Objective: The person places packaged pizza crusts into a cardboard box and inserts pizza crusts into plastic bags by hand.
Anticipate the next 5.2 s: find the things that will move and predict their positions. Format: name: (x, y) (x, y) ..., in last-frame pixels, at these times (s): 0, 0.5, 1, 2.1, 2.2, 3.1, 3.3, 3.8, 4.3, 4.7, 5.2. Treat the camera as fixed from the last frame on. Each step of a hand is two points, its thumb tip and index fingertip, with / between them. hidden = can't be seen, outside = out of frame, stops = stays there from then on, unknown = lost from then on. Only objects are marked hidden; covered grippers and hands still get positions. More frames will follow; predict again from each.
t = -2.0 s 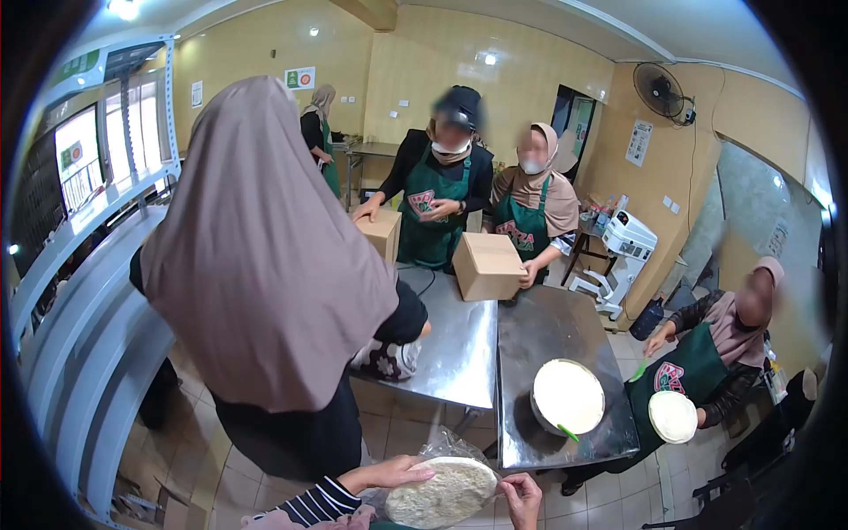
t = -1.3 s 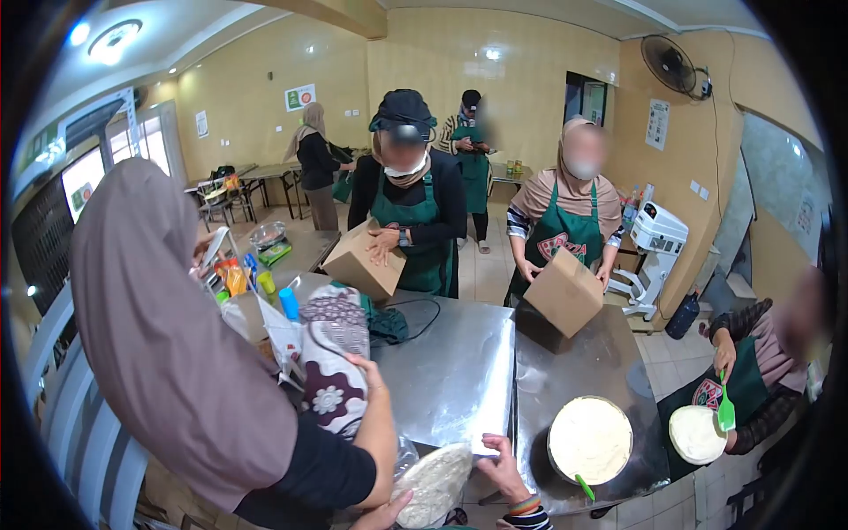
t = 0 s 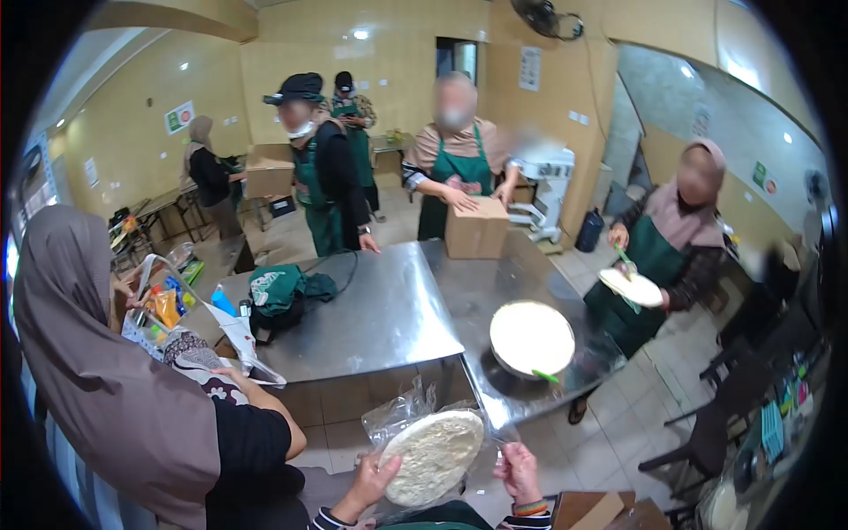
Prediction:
round pizza crust: (432, 457) (523, 523) outside hidden hidden hidden hidden hidden hidden hidden hidden
bunch of clear plastic bags: (413, 421) (542, 500) outside hidden hidden hidden hidden hidden hidden outside outside
left hand: (399, 461)/(406, 453) (526, 526)/(529, 521) outside unknown
right hand: (507, 446)/(508, 450) outside unknown

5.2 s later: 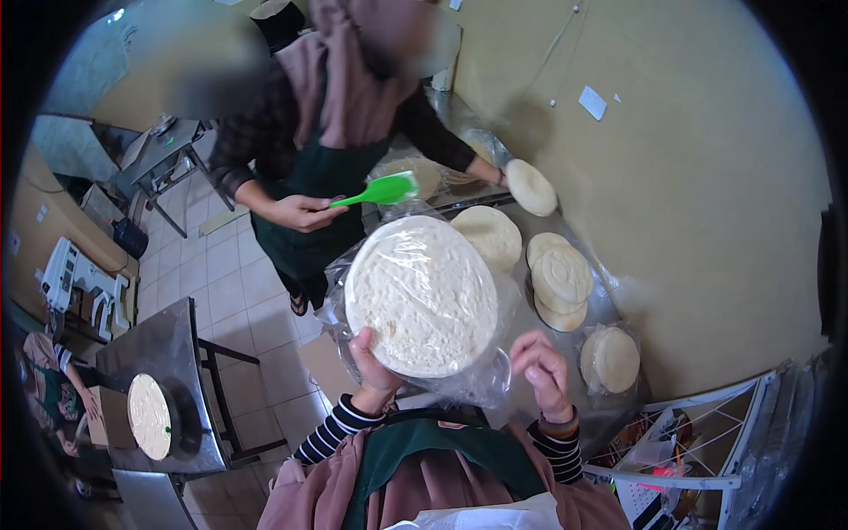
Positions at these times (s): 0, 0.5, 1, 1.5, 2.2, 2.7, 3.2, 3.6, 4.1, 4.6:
round pizza crust: (421, 297) (361, 338) (349, 309) (445, 350) (475, 354) (567, 323) (558, 331) stops
bunch of clear plastic bags: (342, 305) (299, 360) (284, 347) (342, 297) (458, 308) (484, 318) (515, 340) (467, 352) (398, 358) hidden
left hand: (362, 329)/(390, 298) (298, 351)/(332, 333) (295, 369)/(309, 333) (357, 327)/(376, 334) (447, 323)/(447, 322) (461, 308)/(457, 317) (493, 345)/(499, 336) (431, 360)/(458, 363) (388, 368)/(410, 359) unknown
right hand: (517, 372)/(514, 368) (412, 378)/(410, 371) (336, 294)/(341, 282) (566, 352)/(557, 329) (539, 367)/(535, 352) (568, 347)/(597, 332) (539, 363)/(556, 334) (596, 397)/(603, 392) (594, 349)/(602, 346) unknown

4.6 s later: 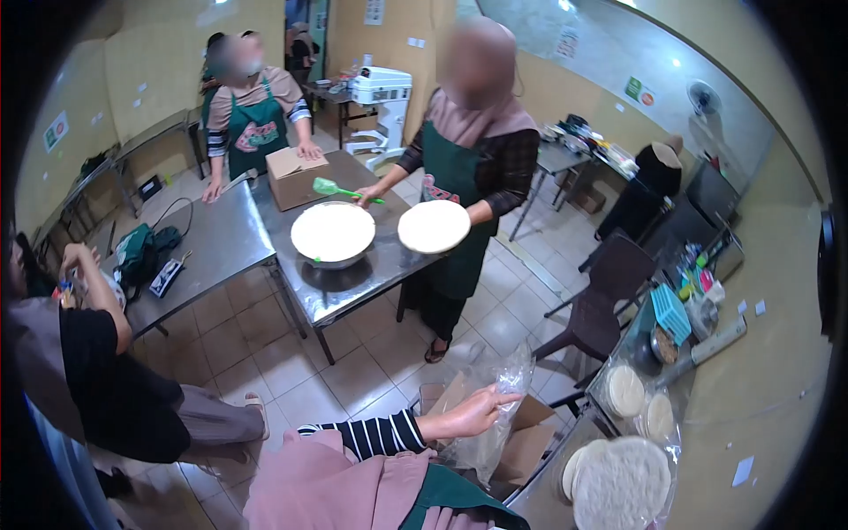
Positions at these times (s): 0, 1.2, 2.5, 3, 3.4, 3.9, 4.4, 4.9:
round pizza crust: hidden (299, 388) (279, 350) (349, 370) (450, 444) outside outside outside
bunch of clear plastic bags: hidden (277, 339) (236, 292) (341, 306) (488, 398) (543, 497) (559, 496) (548, 503)

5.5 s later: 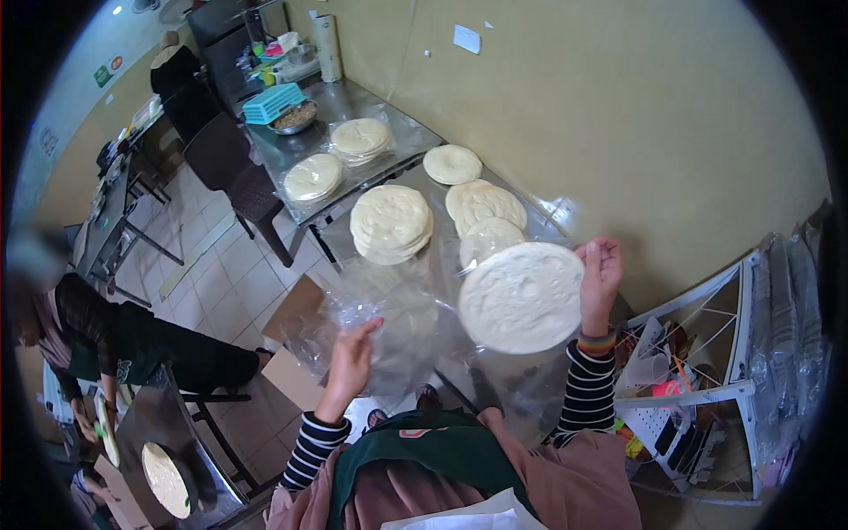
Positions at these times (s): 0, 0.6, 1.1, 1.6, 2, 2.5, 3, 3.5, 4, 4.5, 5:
round pizza crust: (522, 298) (357, 324) (368, 338) (354, 424) (337, 437) (350, 411) (342, 411) (326, 402) (329, 381) (365, 346) (420, 335)
bunch of clear plastic bags: (368, 325) (276, 304) (296, 294) (371, 355) (372, 403) (333, 354) (314, 350) (263, 358) (267, 335) (302, 298) (328, 301)
left hand: (367, 342)/(379, 327) (278, 339)/(298, 324) (224, 330)/(302, 324) (275, 356)/(321, 362) (317, 428)/(348, 420) (292, 385)/(326, 386) (271, 380)/(307, 381) (258, 415)/(283, 392) (265, 380)/(292, 370) (305, 348)/(329, 338) (318, 308)/(345, 309)
right hand: (590, 246)/(589, 243) (412, 275)/(415, 260) (454, 300)/(452, 294) (406, 440)/(407, 435) (387, 455)/(395, 442) (432, 437)/(438, 429) (432, 447)/(435, 443) (415, 421)/(410, 420) (422, 386)/(417, 374) (436, 329)/(426, 315) (460, 320)/(456, 300)

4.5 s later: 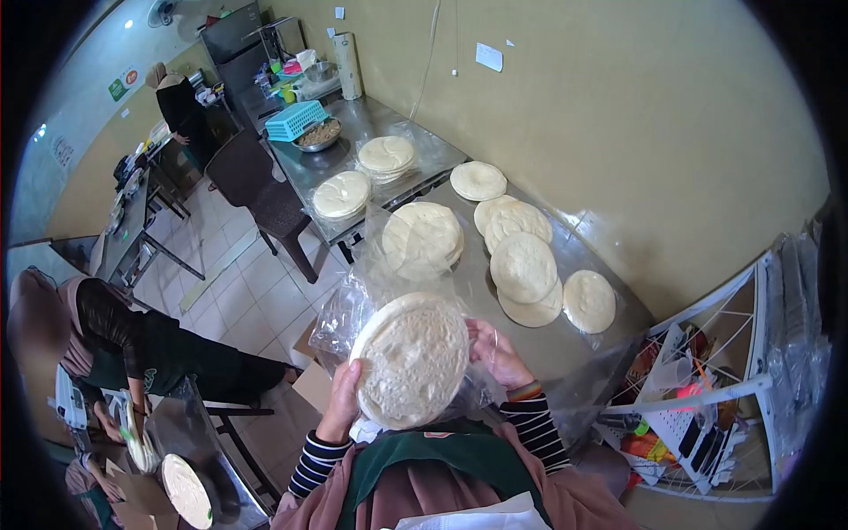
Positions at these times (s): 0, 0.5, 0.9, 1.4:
round pizza crust: (409, 359) (464, 344) (502, 313) (484, 331)
bunch of clear plastic bags: (351, 314) (376, 317) (408, 310) (410, 300)
left hand: (356, 362)/(377, 353) (367, 323)/(392, 324) (432, 324)/(409, 309) (425, 316)/(429, 333)
right hand: (480, 341)/(468, 328) (501, 332)/(495, 313) (526, 324)/(519, 306) (523, 315)/(519, 303)

